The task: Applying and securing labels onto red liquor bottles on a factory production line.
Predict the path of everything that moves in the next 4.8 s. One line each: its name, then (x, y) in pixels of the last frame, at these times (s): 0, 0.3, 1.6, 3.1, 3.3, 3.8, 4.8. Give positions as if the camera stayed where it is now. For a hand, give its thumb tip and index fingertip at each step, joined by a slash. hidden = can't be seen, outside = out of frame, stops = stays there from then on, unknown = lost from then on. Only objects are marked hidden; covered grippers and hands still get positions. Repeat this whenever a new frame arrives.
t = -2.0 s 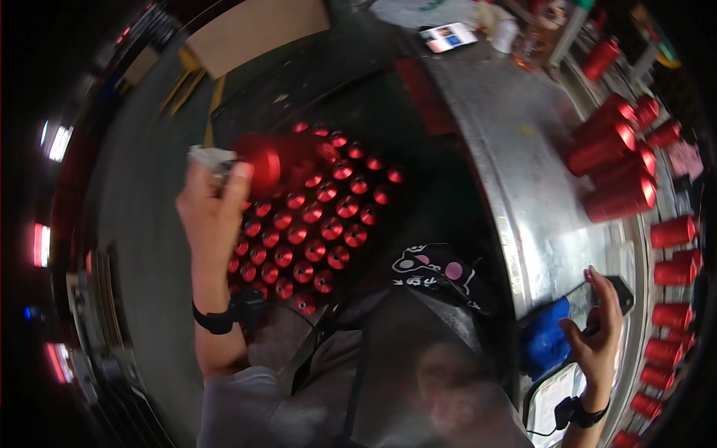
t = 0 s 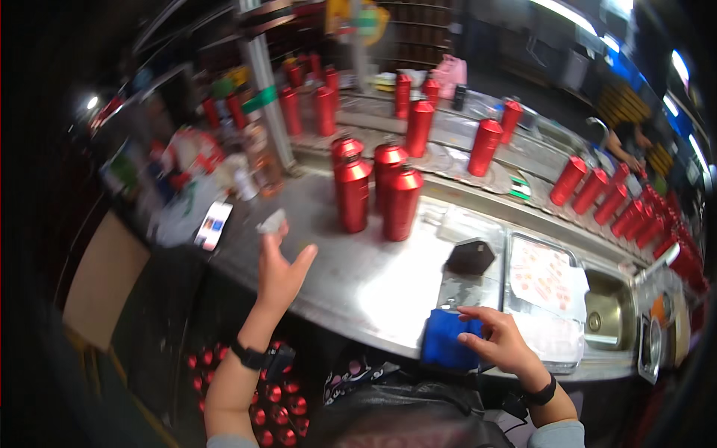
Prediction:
red liquor bottle: (353, 195) (348, 194) (441, 309) (456, 303) stops
red liquor bottle: hidden hidden (537, 178) (277, 207) (269, 202) (269, 202) (284, 201)
red liquor bottle: hidden hidden hidden (556, 186) (565, 189) (542, 178) (285, 235)
small blue squeegee: hidden hidden (544, 184) (564, 183) (571, 191) hidden hidden
left hand: (301, 255)/(273, 225) (354, 186)/(333, 157) (455, 268)/(446, 269) (289, 210)/(252, 195) (280, 204)/(244, 195) (269, 205)/(232, 200) (296, 233)/(253, 220)
right hand: (464, 337)/(465, 308) (521, 318)/(527, 296) (536, 161)/(557, 163) (555, 160)/(577, 168) (564, 168)/(585, 175) (548, 163)/(561, 157) (474, 360)/(487, 293)

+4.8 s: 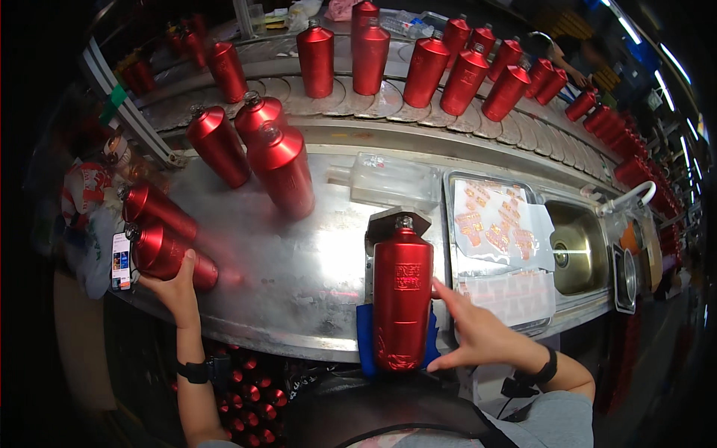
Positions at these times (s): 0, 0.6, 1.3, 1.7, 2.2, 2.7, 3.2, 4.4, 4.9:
red liquor bottle: hidden hidden (538, 102) (538, 102) (472, 79) (489, 91) (421, 76) (115, 260) (109, 265)
red liquor bottle: hidden hidden hidden hidden hidden hidden hidden (515, 104) (211, 233)
small blue squeegee: hidden hidden hidden (480, 148) (481, 96) (507, 117) hidden (555, 131) (448, 159)
left hand: (185, 248)/(140, 250) (247, 306)/(193, 269) (395, 315)/(369, 247) (416, 313)/(369, 241) (397, 302)/(379, 261) (354, 276)/(340, 228) (412, 195)/(345, 80) (138, 255)/(108, 260) (130, 266)/(98, 266)
right hand: (433, 365)/(439, 278) (414, 369)/(412, 318) (427, 359)/(432, 321) (462, 108)/(500, 89) (465, 67)/(496, 70) (488, 80)/(515, 83) (451, 138)/(413, 50) (525, 83)/(537, 68) (172, 275)/(184, 146)

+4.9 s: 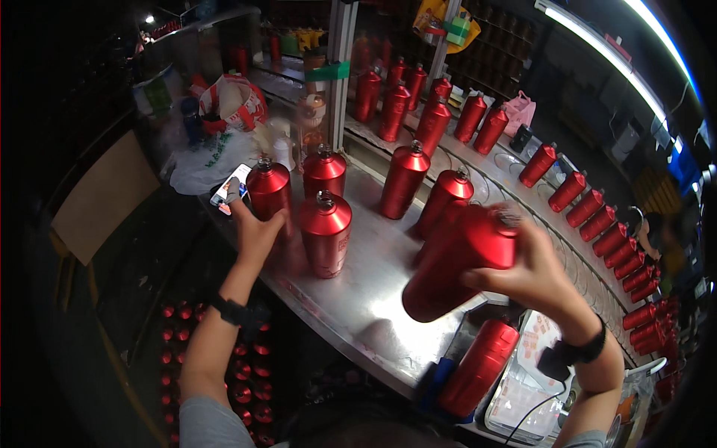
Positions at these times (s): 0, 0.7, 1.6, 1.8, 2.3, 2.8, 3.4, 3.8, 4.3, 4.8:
red liquor bottle: (479, 367) (479, 367) (479, 367) (479, 367) (471, 361) (470, 360) (466, 359) (471, 360) stops
red liquor bottle: (325, 234) (310, 220) (286, 234) stops
red liquor bottle: (270, 197) (267, 177) stops
red liquor bottle: (459, 263) (355, 226) (345, 230) stops
gold-lettered transparent label: hidden hidden hidden hidden (569, 335) (552, 340) (566, 350) (543, 353) (515, 346) (510, 332)
small blue squeegee: (548, 288) (384, 256) (523, 363) (521, 382) (515, 411) (550, 365) (563, 367) (541, 391) (514, 376) (509, 368)
left hand: (284, 212)/(243, 183) (319, 236)/(288, 188) (374, 326)/(372, 284) (444, 374)/(449, 331) (480, 375)/(469, 326) (482, 377)/(466, 329) (479, 375)/(464, 329) (479, 369)/(466, 324) (481, 348)/(477, 317) (484, 351)/(473, 314)
right hand: (468, 278)/(484, 215) (343, 229)/(379, 198) (507, 320)/(514, 297) (496, 394)/(509, 366) (518, 381)/(523, 369) (554, 343)/(560, 342) (573, 349)/(575, 350) (545, 364)/(548, 363) (508, 342)/(513, 340) (500, 334)/(506, 333)

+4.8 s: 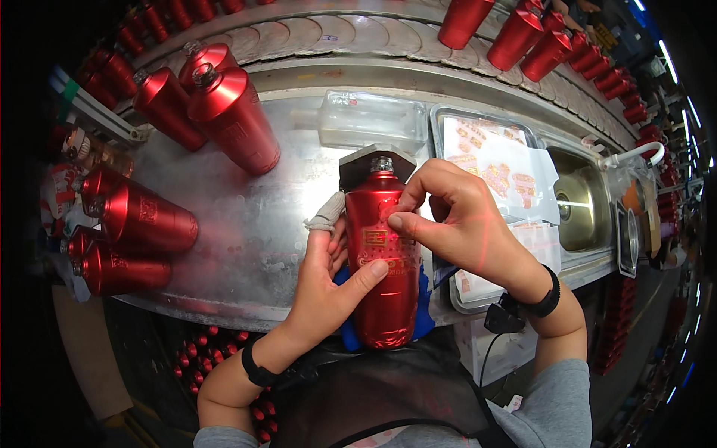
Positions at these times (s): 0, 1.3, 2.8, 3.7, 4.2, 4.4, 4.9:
gold-lettered transparent label: (384, 243) (382, 232) (371, 228) (380, 231) stops
left hand: (383, 263)/(345, 200) (375, 255)/(343, 201) (383, 262)/(355, 215) (368, 226)/(342, 186) (368, 203)/(354, 172) (366, 203)/(352, 176) (377, 204)/(355, 176)
right hand: (397, 219)/(409, 211) (396, 232)/(419, 204) (395, 204)/(401, 201) (389, 212)/(403, 187) (391, 199)/(401, 185) (402, 194)/(402, 188) (395, 211)/(403, 188)

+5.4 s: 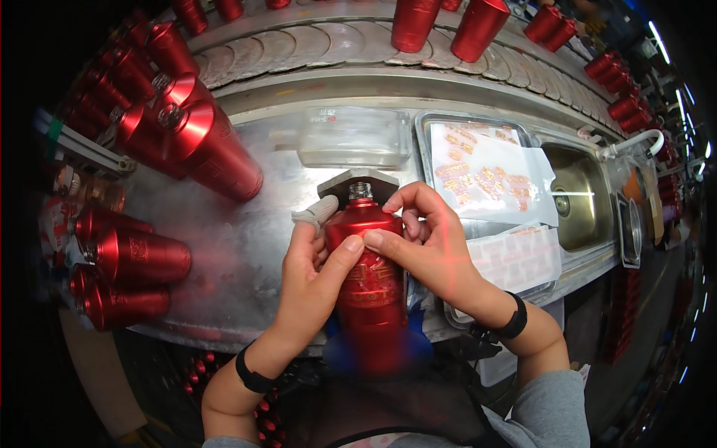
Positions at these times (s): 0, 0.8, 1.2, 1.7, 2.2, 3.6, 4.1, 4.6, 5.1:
right hand: (371, 238)/(390, 212) (388, 223)/(391, 211) (382, 235)/(391, 212) (377, 240)/(394, 214) (385, 279)/(403, 211) (405, 247)/(399, 209) (397, 261)/(399, 209) (389, 264)/(401, 209) (382, 292)/(404, 226)

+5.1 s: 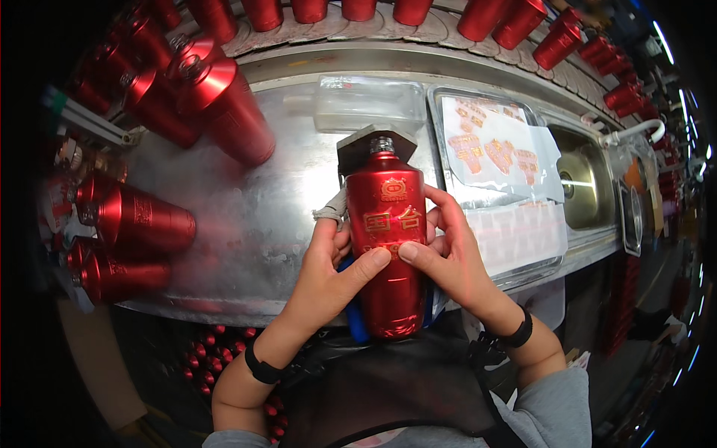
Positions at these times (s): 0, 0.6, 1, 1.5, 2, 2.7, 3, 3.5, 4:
red liquor bottle: (388, 243) (384, 244) (383, 244) (386, 245) (395, 249) (412, 255) (407, 253) (422, 259) (415, 257)
gold-lettered transparent label: (392, 222) (383, 223) (380, 224) (384, 225) (389, 228) (406, 228) (401, 229) (423, 238) (415, 238)
small blue squeegee: hidden (448, 291) (442, 297) hidden hidden hidden hidden (501, 229) (478, 145)
left hand: (387, 252)/(356, 195) (371, 246)/(348, 197) (370, 248)/(344, 199) (375, 253)/(346, 198) (358, 220)/(350, 195) (393, 225)/(384, 215) (370, 223)/(367, 212) (417, 268)/(378, 208) (416, 272)/(376, 209)
right hand: (399, 250)/(418, 189) (425, 228)/(414, 196) (410, 244)/(413, 197) (407, 252)/(414, 197) (411, 220)/(412, 189) (423, 220)/(422, 187) (418, 235)/(423, 191) (516, 185)/(496, 179) (461, 153)/(474, 131)

